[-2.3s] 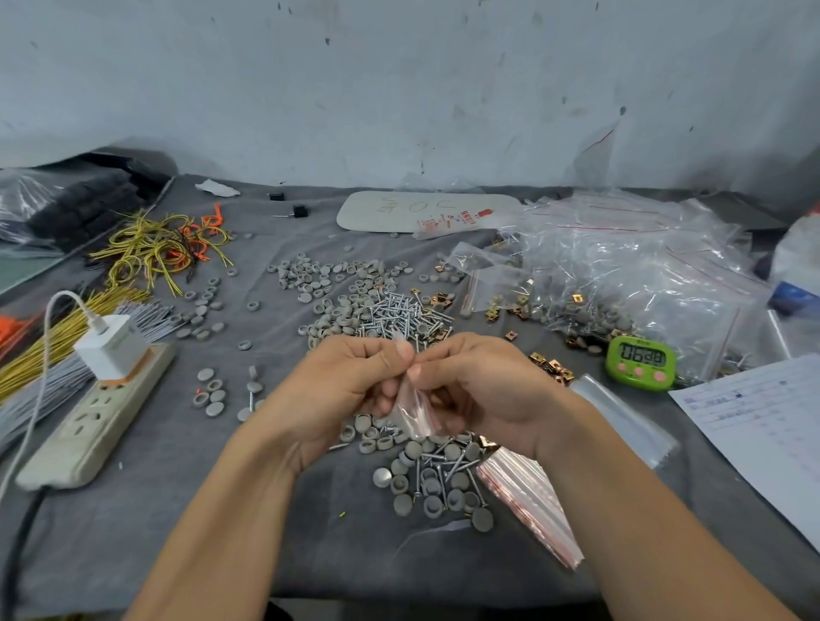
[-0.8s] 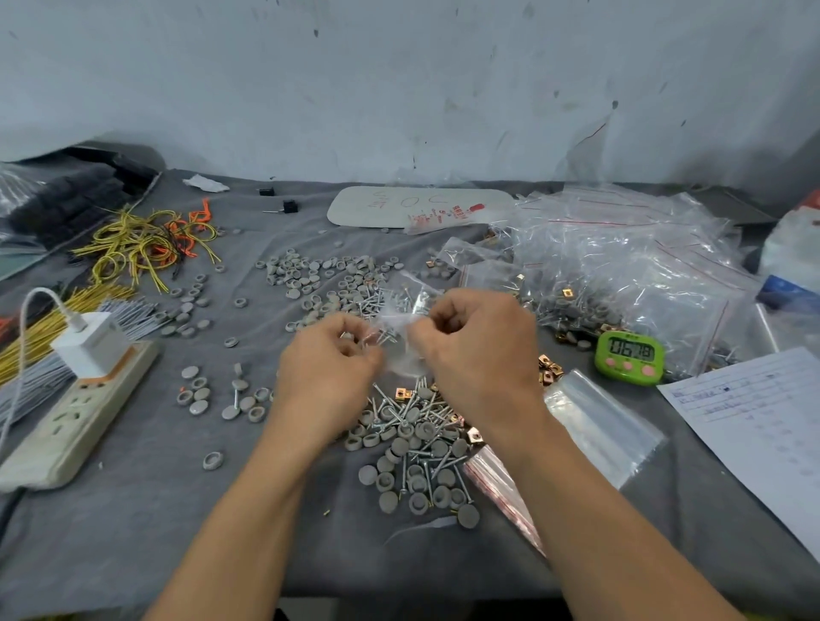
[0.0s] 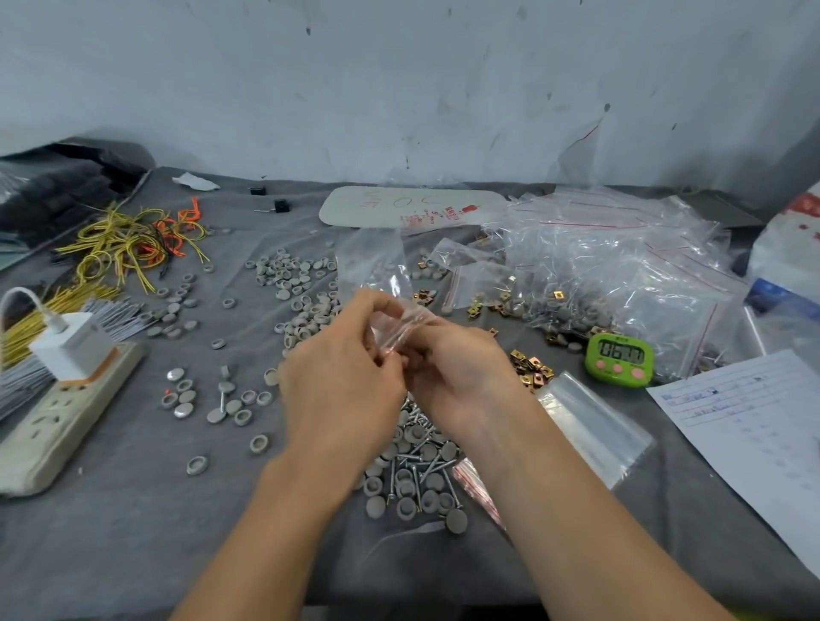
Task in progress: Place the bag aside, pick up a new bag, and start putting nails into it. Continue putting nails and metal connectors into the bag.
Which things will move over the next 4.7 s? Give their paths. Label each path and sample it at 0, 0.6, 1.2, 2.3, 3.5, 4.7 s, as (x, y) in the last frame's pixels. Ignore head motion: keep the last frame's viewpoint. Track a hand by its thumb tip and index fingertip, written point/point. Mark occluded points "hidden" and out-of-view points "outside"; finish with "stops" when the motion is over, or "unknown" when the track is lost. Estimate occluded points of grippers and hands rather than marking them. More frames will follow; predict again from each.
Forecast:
small clear zip bag: (381, 288) (401, 288) (403, 301) (330, 344) (374, 349) (393, 364)
left hand: (389, 350)/(403, 308) (388, 334)/(367, 288) (423, 355)/(419, 289) (334, 373)/(326, 309) (364, 377)/(360, 298) (393, 375)/(414, 335)
right hand: (384, 350)/(369, 320) (375, 330)/(364, 288) (407, 322)/(394, 312) (433, 343)/(414, 334) (435, 357)/(447, 371) (386, 358)/(393, 396)

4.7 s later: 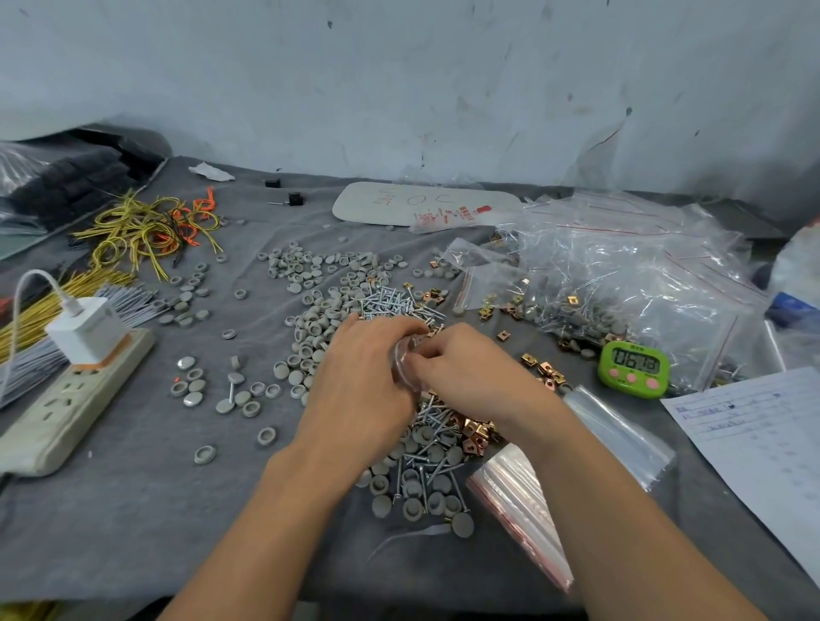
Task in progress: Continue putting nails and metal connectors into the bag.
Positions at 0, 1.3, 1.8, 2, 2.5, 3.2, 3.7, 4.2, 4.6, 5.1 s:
small clear zip bag: (405, 362) (375, 351) (383, 355) (367, 344) (344, 339) (350, 341) stops
left hand: (404, 373)/(427, 334) (365, 377)/(373, 311) (375, 373)/(381, 314) (361, 374)/(367, 308) (339, 366)/(340, 302) (341, 370)/(346, 303) (340, 374)/(345, 303) (336, 376)/(346, 305) (343, 375)/(350, 307) (340, 379)/(353, 313)
right hand: (398, 356)/(404, 395) (457, 349)/(457, 367) (434, 341)/(419, 339) (446, 341)/(437, 342) (442, 350)/(444, 356) (408, 390)/(397, 382) (461, 386)/(447, 390) (487, 378)/(468, 377) (450, 379)/(443, 381) (448, 372)/(447, 373)

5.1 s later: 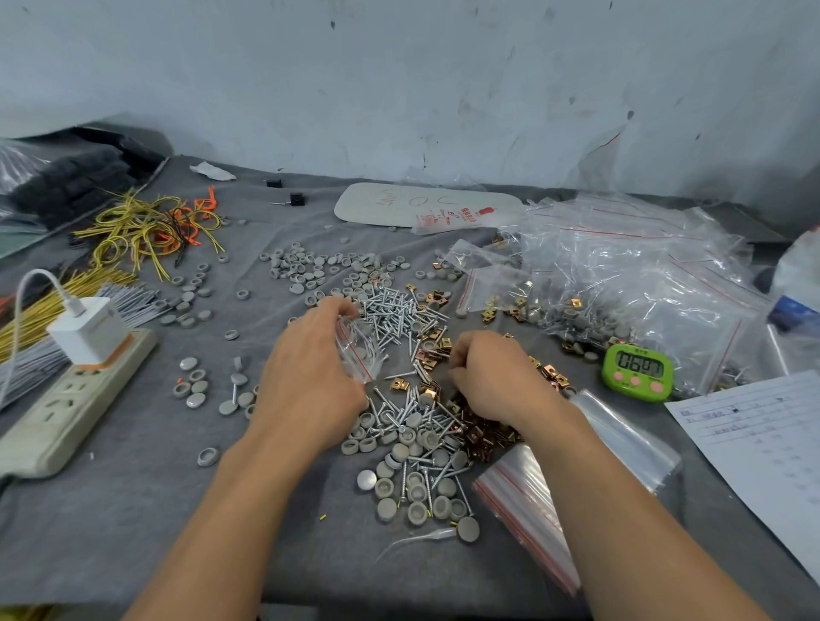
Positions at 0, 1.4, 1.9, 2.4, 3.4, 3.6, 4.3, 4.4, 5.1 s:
small clear zip bag: (359, 348) (382, 366) (391, 381) (385, 380) (387, 363) (385, 358) (372, 342) (361, 334) (320, 364)
brass metal connector: hidden (404, 365) (413, 391) (417, 410) hidden hidden hidden hidden hidden
left hand: (345, 381)/(358, 315) (410, 379)/(414, 357) (412, 413)/(422, 376) (411, 410)/(436, 388) (420, 408)/(409, 298) (404, 401)/(397, 279) (407, 366)/(374, 262) (389, 353)/(354, 259) (310, 293)/(322, 282)
right hand: (452, 374)/(451, 375) (409, 373)/(405, 358) (416, 396)/(409, 380) (421, 418)/(406, 392) (421, 353)/(413, 347) (463, 364)/(436, 336) (397, 325)/(379, 314) (431, 316)/(413, 312) (421, 398)/(397, 407)

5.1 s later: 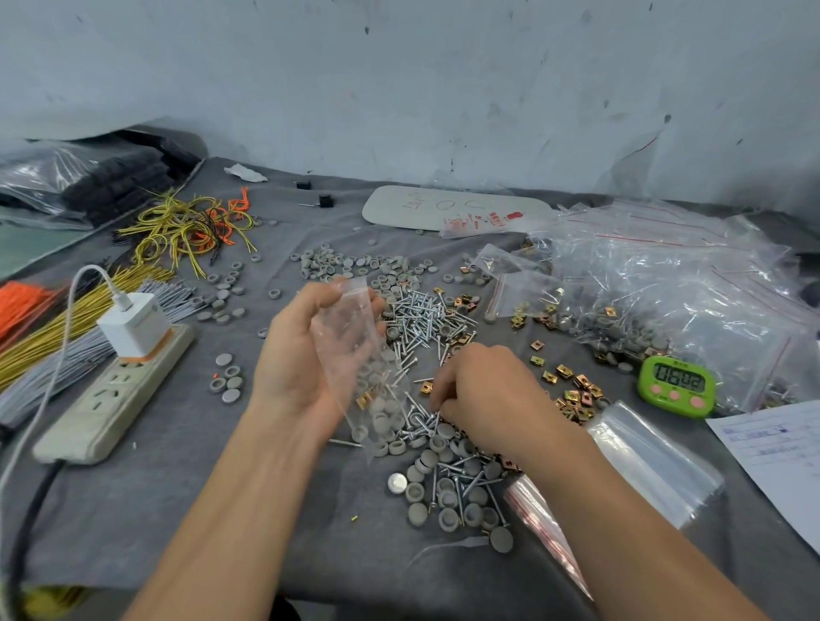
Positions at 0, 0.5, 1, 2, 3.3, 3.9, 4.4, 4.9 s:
small clear zip bag: (355, 365) (372, 376) (426, 351) (404, 341) (421, 369) (419, 367) (422, 370) (426, 369)
left hand: (349, 295)/(357, 284) (337, 285)/(384, 295) (448, 371)/(430, 258) (370, 369)/(386, 315) (430, 392)/(395, 312) (428, 392)/(395, 313) (434, 391)/(398, 314) (440, 400)/(419, 314)
right hand: (451, 403)/(427, 411) (441, 344)/(431, 333) (439, 332)/(427, 315) (535, 354)/(513, 357) (540, 373)/(514, 382) (527, 370)/(502, 367) (505, 371)/(500, 374) (451, 369)/(446, 364)

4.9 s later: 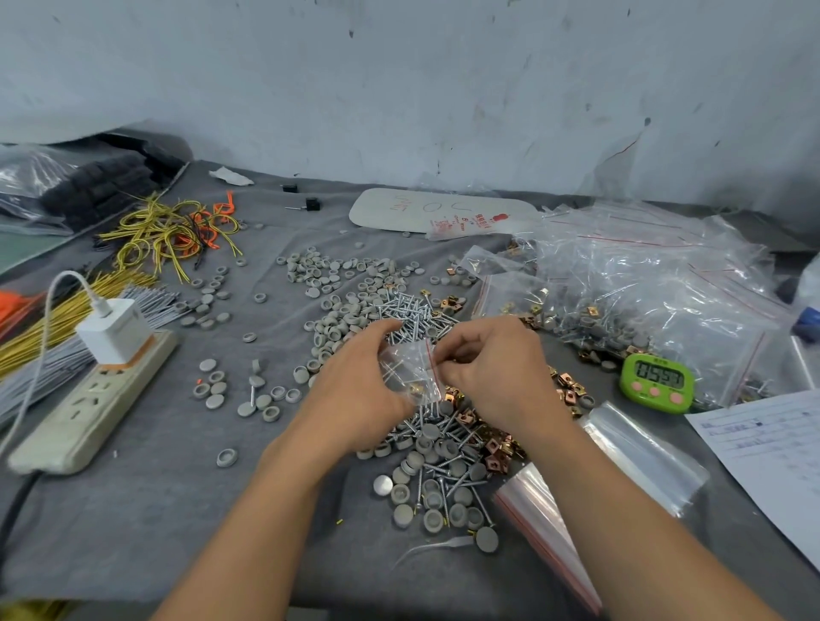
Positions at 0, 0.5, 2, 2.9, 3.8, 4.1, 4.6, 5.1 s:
small clear zip bag: (411, 370) (387, 336) (403, 351) (403, 348) (405, 351) (406, 352) stops
left hand: (425, 401)/(404, 316) (394, 359)/(385, 313) (412, 368)/(403, 341) (411, 370)/(405, 329) (413, 374)/(407, 335) (416, 373)/(408, 337) (418, 373)/(408, 336) (430, 377)/(414, 329)
right hand: (436, 370)/(430, 365) (529, 377)/(505, 356) (502, 351)/(499, 348) (506, 395)/(508, 396) (521, 371)/(508, 370) (505, 378)/(493, 360) (497, 360)/(487, 354) (419, 360)/(432, 349)

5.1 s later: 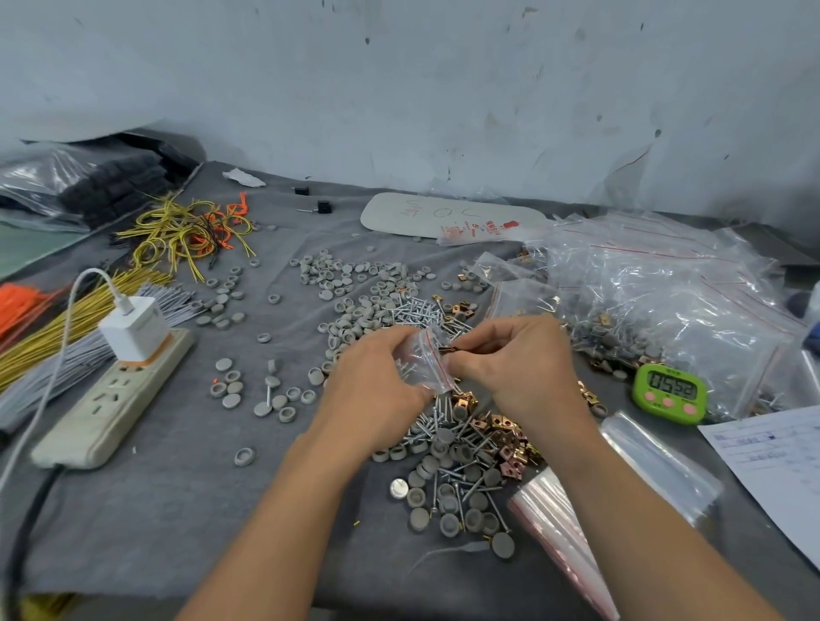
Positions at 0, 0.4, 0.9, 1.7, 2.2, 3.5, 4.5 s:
small clear zip bag: (424, 361) (389, 326) (337, 327) (331, 337) (358, 368) (369, 372) (332, 336)
left hand: (445, 382)/(430, 334) (415, 343)/(405, 315) (346, 350)/(337, 312) (351, 370)/(338, 310) (384, 405)/(374, 346) (380, 407)/(368, 347) (358, 371)/(342, 322)
right hand: (436, 365)/(450, 354) (462, 318)/(447, 305) (439, 404)/(434, 404) (411, 335)/(406, 323) (360, 359)/(348, 349) (390, 350)/(383, 342) (408, 371)/(405, 381)

